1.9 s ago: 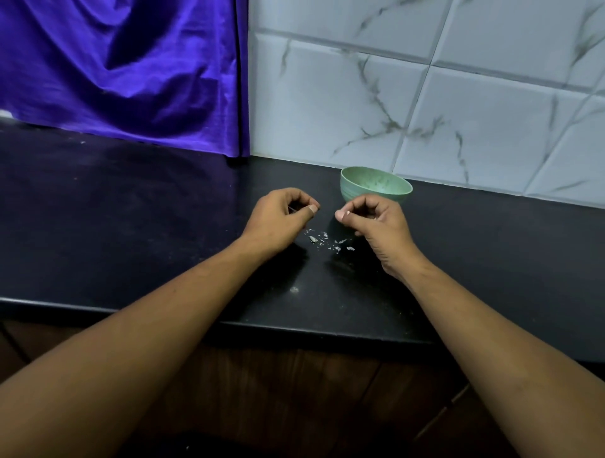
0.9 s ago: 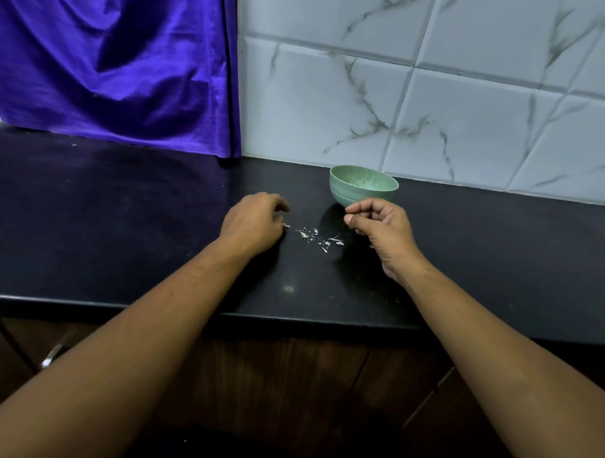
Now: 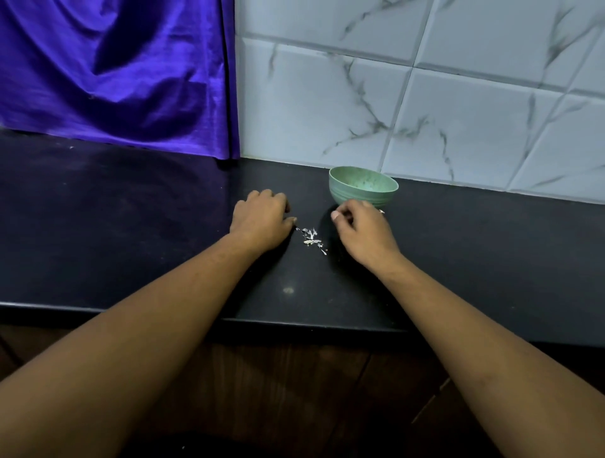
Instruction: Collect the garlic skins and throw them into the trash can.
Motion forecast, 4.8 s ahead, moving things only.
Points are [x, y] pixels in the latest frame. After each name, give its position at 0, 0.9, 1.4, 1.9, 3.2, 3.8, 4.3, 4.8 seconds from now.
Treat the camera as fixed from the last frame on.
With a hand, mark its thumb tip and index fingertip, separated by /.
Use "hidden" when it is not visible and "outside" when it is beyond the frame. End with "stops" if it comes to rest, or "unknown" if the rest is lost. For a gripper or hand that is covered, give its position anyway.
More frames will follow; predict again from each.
bunch of white garlic skins: [313, 240] [317, 246] [319, 247] [321, 247] [323, 244] [320, 244] [316, 244] [323, 208]
left hand: [297, 216]/[285, 207] [312, 219]/[291, 206] [317, 226]/[297, 211] [312, 227]/[301, 213] [286, 219]/[300, 212] [282, 218]/[300, 209] [288, 213]/[303, 204] [259, 181]/[299, 190]
right hand: [332, 217]/[335, 219] [332, 222]/[348, 225] [352, 226]/[357, 228] [331, 231]/[348, 234] [334, 245]/[317, 227] [327, 241]/[327, 248] [327, 236]/[320, 240] [327, 211]/[324, 209]

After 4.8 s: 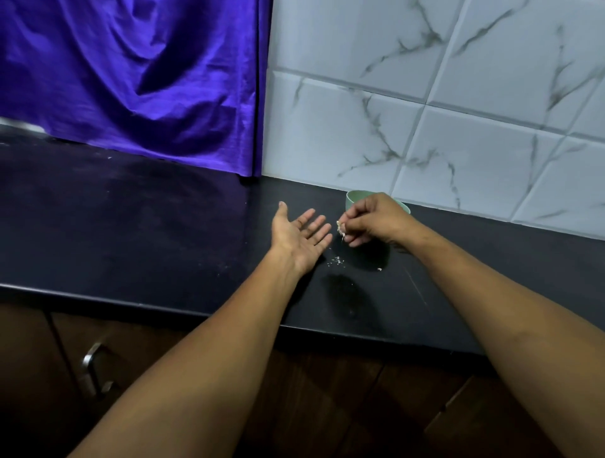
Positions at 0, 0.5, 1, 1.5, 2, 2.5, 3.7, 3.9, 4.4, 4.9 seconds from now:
bunch of white garlic skins: [341, 228] [294, 235] [292, 237] [293, 239] [294, 239] [293, 238] [221, 227] [220, 227] [222, 228] [235, 232]
left hand: [286, 200]/[320, 210] [267, 207]/[316, 210] [267, 205]/[317, 209] [279, 210]/[315, 208] [279, 209]/[316, 206] [278, 207]/[311, 206] [193, 204]/[225, 186] [196, 203]/[227, 186] [198, 203]/[229, 187] [211, 204]/[246, 191]
right hand: [345, 230]/[343, 228] [306, 228]/[296, 229] [307, 222]/[296, 223] [312, 220]/[296, 220] [308, 222]/[301, 218] [307, 209]/[293, 213] [276, 243]/[268, 229] [267, 245]/[264, 234] [270, 241]/[271, 244] [297, 215]/[298, 218]

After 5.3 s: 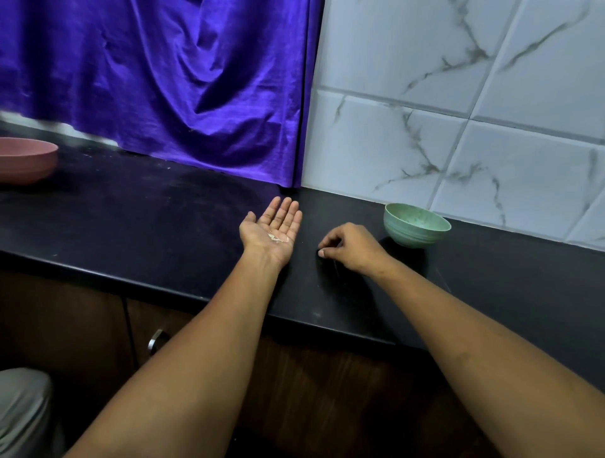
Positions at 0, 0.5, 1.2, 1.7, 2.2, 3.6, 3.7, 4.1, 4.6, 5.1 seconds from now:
bunch of white garlic skins: [276, 238] [286, 241] [354, 252] [346, 251] [340, 249] [325, 243] stops
left hand: [256, 213]/[286, 200] [267, 213]/[298, 203] [336, 225]/[367, 216] [327, 226]/[359, 215] [323, 224]/[353, 213] [308, 218]/[338, 207] stops
right hand: [320, 254]/[320, 250] [328, 215]/[327, 217] [372, 226]/[362, 226] [384, 217]/[376, 218] [428, 278]/[432, 282] [379, 254]/[386, 259] [394, 249]/[398, 253] [371, 250]/[399, 260] [367, 265]/[396, 266] [358, 265]/[387, 260]

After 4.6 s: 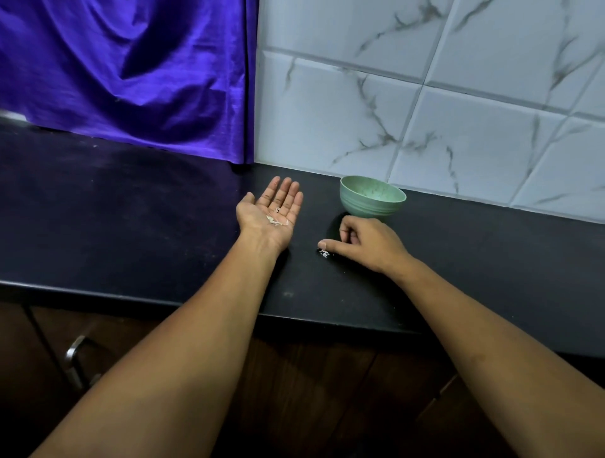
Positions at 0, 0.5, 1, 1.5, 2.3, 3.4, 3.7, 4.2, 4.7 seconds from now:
bunch of white garlic skins: [274, 221] [273, 221] [276, 243] [282, 347] [287, 384] stops
left hand: [255, 193]/[287, 180] [254, 194]/[286, 180] [262, 210]/[297, 195] [285, 292]/[334, 293] [307, 348]/[346, 354] [304, 348]/[346, 357] stops
right hand: [321, 243]/[352, 241] [311, 243]/[343, 236] [324, 248]/[348, 247] [344, 250]/[359, 258] [320, 256]/[344, 250] [327, 252]/[346, 255] [305, 267]/[337, 257] [344, 262]/[361, 265] [314, 240]/[341, 245]

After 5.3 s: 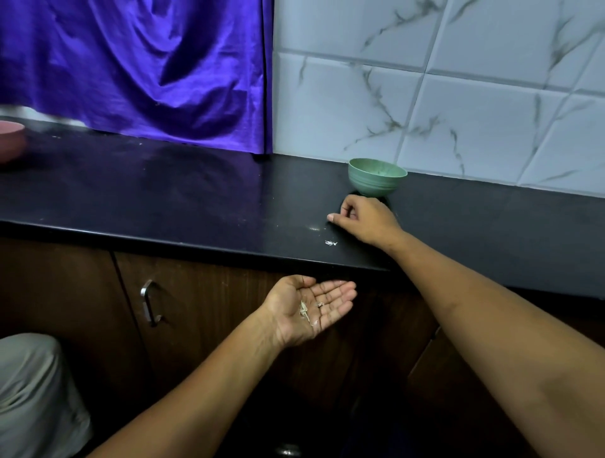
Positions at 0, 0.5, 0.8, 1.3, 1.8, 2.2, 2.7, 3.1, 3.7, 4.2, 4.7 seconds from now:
bunch of white garlic skins: [305, 311] [305, 309] [306, 309] [300, 302] [298, 292] stops
left hand: [316, 285]/[349, 290] [317, 284]/[350, 288] [317, 284]/[350, 289] [319, 289]/[348, 289] [302, 227]/[347, 287] stops
right hand: [329, 215]/[348, 218] [326, 226]/[348, 226] [327, 229]/[347, 230] [323, 226]/[342, 228] [318, 240]/[342, 237] [315, 250]/[337, 245] [321, 255]/[339, 247] [330, 236]/[347, 237] [317, 237]/[341, 236] [323, 241]/[343, 236] [317, 244]/[338, 239]

